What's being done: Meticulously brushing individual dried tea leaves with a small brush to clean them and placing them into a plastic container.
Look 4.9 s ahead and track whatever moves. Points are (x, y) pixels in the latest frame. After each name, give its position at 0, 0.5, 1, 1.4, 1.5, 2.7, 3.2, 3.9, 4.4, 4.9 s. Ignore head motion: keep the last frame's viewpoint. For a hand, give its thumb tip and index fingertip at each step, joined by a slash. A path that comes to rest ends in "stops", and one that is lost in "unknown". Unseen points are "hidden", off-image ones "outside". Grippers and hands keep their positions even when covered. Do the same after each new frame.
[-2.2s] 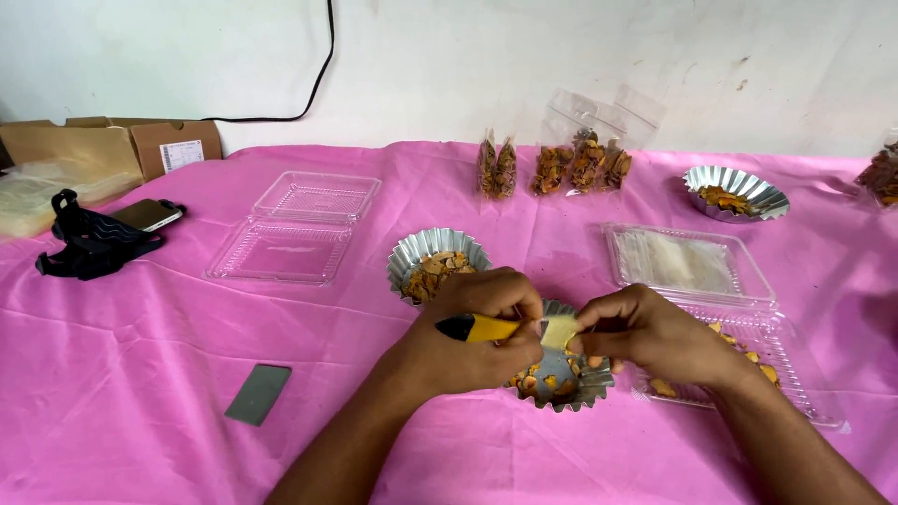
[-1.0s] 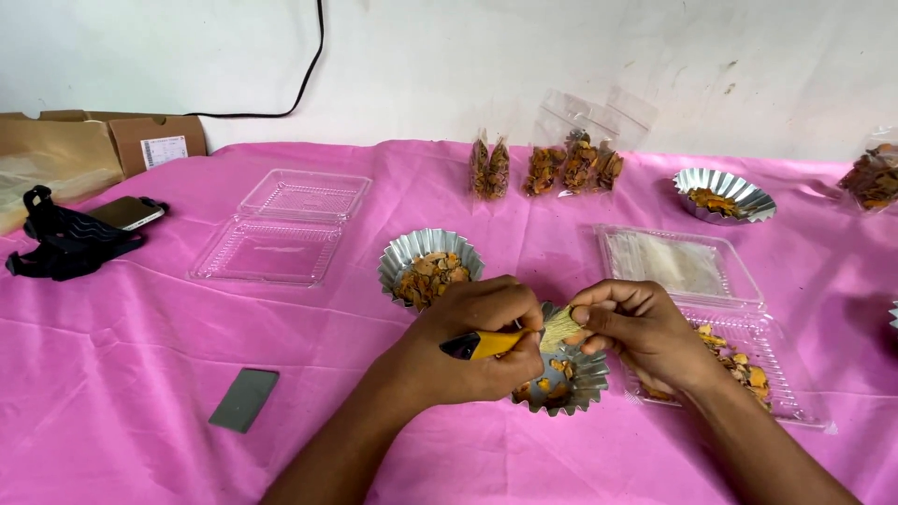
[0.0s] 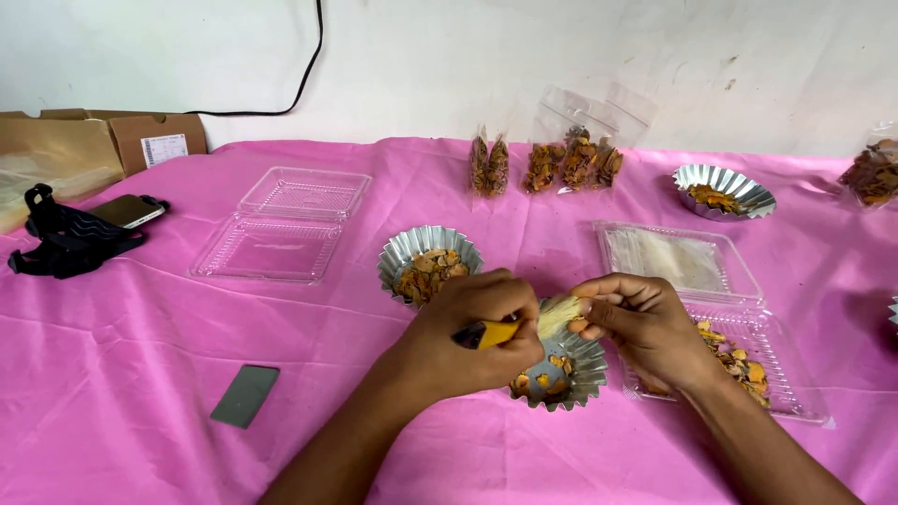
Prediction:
small brush with yellow and black handle: (508, 330) (508, 331) (495, 321) (495, 323) (494, 323) (486, 327) (493, 337) (495, 329) (488, 322) (490, 322)
small dried yellow-brown leaf piece: hidden hidden hidden hidden hidden (592, 298) (567, 301) hidden hidden hidden
left hand: (528, 324)/(520, 329) (525, 318)/(529, 326) (514, 314)/(507, 313) (512, 304)/(515, 308) (507, 300)/(525, 308) (522, 316)/(525, 318) (525, 318)/(525, 328) (514, 318)/(502, 316) (503, 295)/(521, 299) (509, 293)/(520, 300)
right hand: (583, 307)/(573, 295) (581, 308)/(572, 296) (682, 325)/(670, 320) (593, 352)/(586, 354) (556, 368)/(553, 371) (598, 305)/(580, 297) (578, 317)/(574, 283) (677, 338)/(666, 275) (523, 359)/(531, 358) (511, 350)/(527, 354)

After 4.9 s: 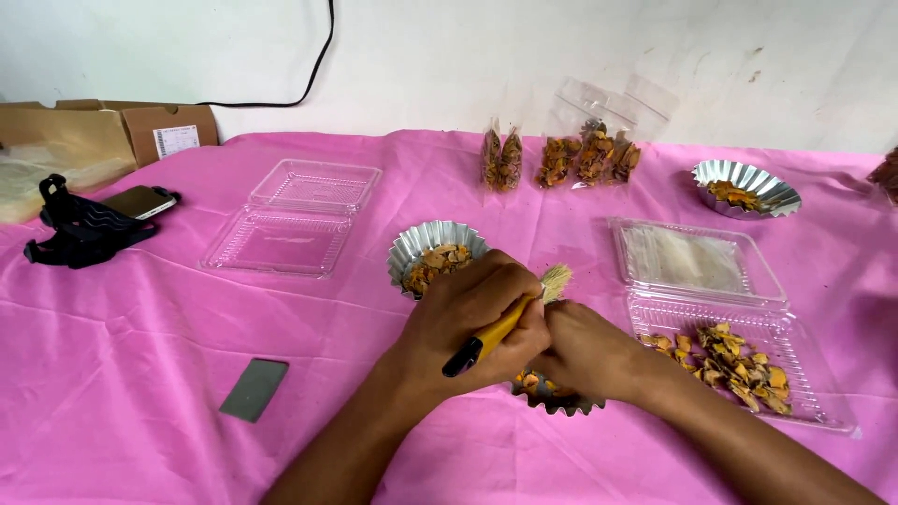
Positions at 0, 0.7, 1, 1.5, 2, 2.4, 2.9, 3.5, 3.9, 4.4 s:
small brush with yellow and black handle: (507, 321) (524, 345) (503, 329) (512, 331) (494, 313) (500, 319) (511, 339) (492, 313) (505, 318) (485, 306)
small dried yellow-brown leaf piece: hidden (586, 306) (588, 317) (608, 322) hidden hidden hidden hidden hidden hidden
small dried yellow-brown leaf piece: hidden hidden hidden hidden hidden hidden (583, 318) (583, 312) (615, 310) hidden
left hand: (526, 292)/(538, 300) (544, 340)/(533, 335) (530, 329)/(522, 332) (548, 328)/(544, 332) (521, 299)/(516, 308) (522, 297)/(530, 305) (533, 322)/(532, 329) (520, 306)/(510, 316) (540, 310)/(538, 319) (520, 293)/(525, 295)
right hand: (524, 349)/(540, 353) (596, 310)/(582, 307) (600, 326)/(591, 314) (623, 321)/(616, 320) (611, 327)/(635, 350) (528, 375)/(542, 374) (586, 313)/(578, 322) (593, 315)/(582, 313) (631, 322)/(625, 317) (558, 354)/(571, 366)

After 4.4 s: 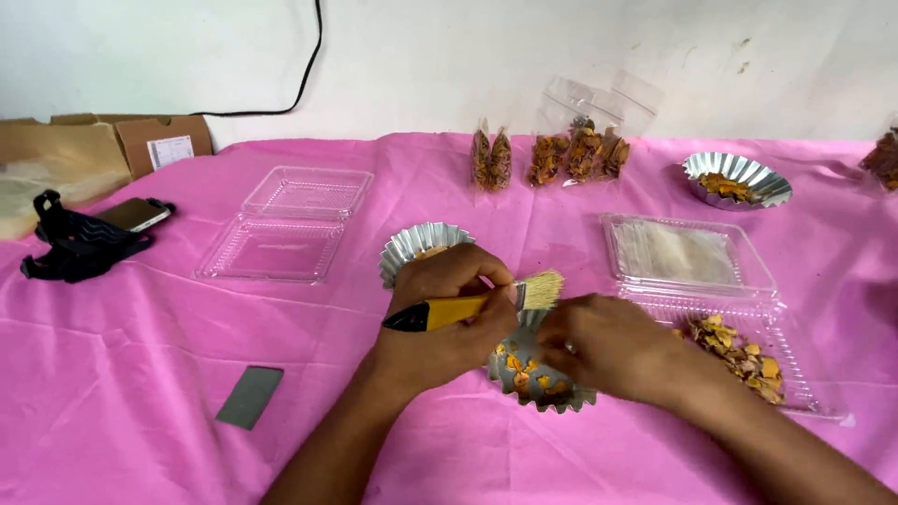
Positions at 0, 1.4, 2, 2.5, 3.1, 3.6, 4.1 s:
small brush with yellow and black handle: (469, 306) (509, 335) (514, 342) (471, 305) (467, 309) (484, 352) (491, 339)
small dried yellow-brown leaf piece: hidden (595, 296) (622, 308) (648, 318) hidden hidden hidden
left hand: (504, 291)/(507, 293) (534, 318)/(529, 313) (534, 333)/(531, 327) (509, 302)/(502, 308) (502, 292)/(502, 290) (516, 323)/(515, 333) (514, 325)/(506, 330)
right hand: (549, 351)/(561, 362) (599, 298)/(589, 292) (599, 301)/(587, 289) (657, 332)/(647, 323) (536, 370)/(529, 370) (559, 340)/(561, 337) (581, 311)/(571, 305)

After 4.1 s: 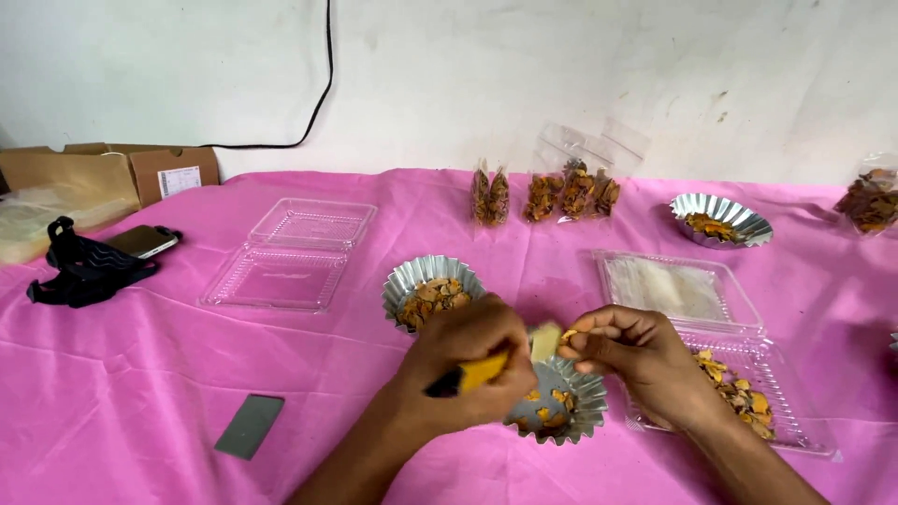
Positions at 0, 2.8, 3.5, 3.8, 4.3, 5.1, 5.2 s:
small brush with yellow and black handle: (492, 366) (487, 320) (509, 339) (507, 337) (507, 352) (486, 345) (510, 356)
small dried yellow-brown leaf piece: hidden hidden hidden hidden (576, 331) (574, 324) (590, 316)
left hand: (515, 352)/(508, 357) (525, 307)/(506, 319) (525, 330)/(520, 327) (524, 327)/(520, 326) (523, 341)/(513, 344) (524, 332)/(511, 338) (538, 339)/(528, 347)
right hand: (577, 341)/(568, 334) (698, 369)/(676, 369) (532, 371)/(540, 369) (521, 363)/(537, 370) (576, 313)/(565, 330) (587, 328)/(578, 317) (593, 320)/(586, 306)

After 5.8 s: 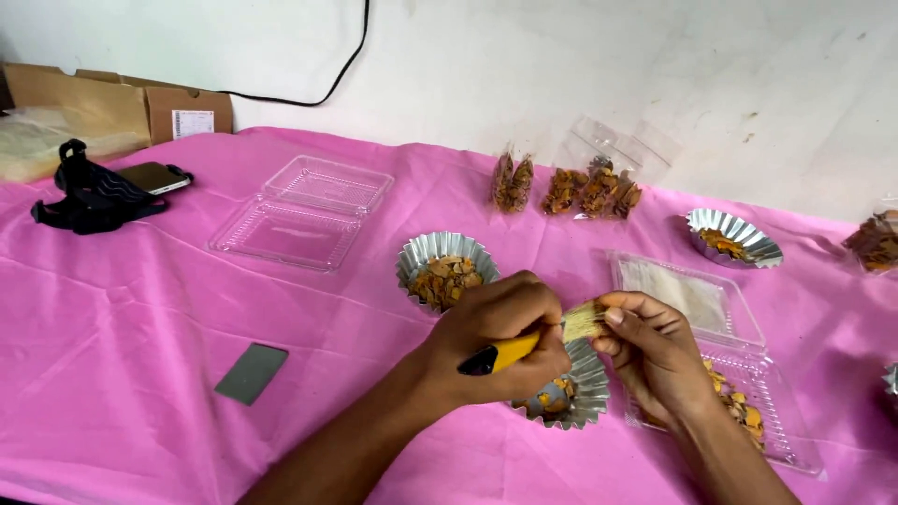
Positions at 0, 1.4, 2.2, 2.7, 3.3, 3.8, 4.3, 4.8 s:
small brush with yellow and black handle: (525, 345) (507, 343) (517, 348) (525, 348) (502, 295) (493, 311) (476, 300) (483, 317)
left hand: (545, 326)/(541, 329) (539, 311)/(536, 331) (545, 319)/(542, 340) (541, 342)/(536, 337) (537, 309)/(540, 294) (533, 319)/(535, 316) (520, 307)/(521, 302) (525, 313)/(526, 312)
right hand: (612, 316)/(602, 302) (556, 379)/(565, 385) (594, 319)/(589, 317) (589, 322)/(585, 317) (580, 333)/(576, 326) (582, 327)/(575, 321) (670, 361)/(660, 353) (564, 375)/(563, 377)

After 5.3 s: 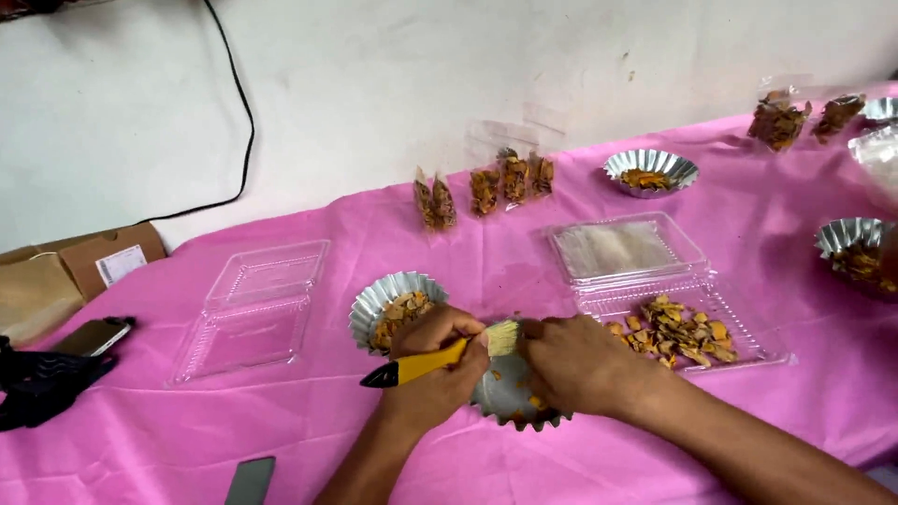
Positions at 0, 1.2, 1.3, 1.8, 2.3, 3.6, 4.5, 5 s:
small brush with yellow and black handle: (439, 358) (491, 383) (485, 378) (468, 364) (503, 380) (284, 303) (454, 328) (474, 350)
small dried yellow-brown leaf piece: hidden hidden hidden (551, 300) (549, 303) (655, 203) (602, 232) (563, 292)
left hand: (474, 339)/(476, 344) (517, 371)/(527, 344) (512, 371)/(524, 348) (506, 352)/(511, 324) (515, 368)/(528, 344) (349, 280)/(326, 229) (477, 317)/(481, 285) (511, 336)/(516, 315)
right hand: (538, 370)/(543, 365) (554, 323)/(547, 312) (557, 325)/(541, 304) (552, 309)/(541, 290) (558, 304)/(543, 286) (659, 208)/(656, 192) (608, 246)/(597, 230) (558, 304)/(549, 294)

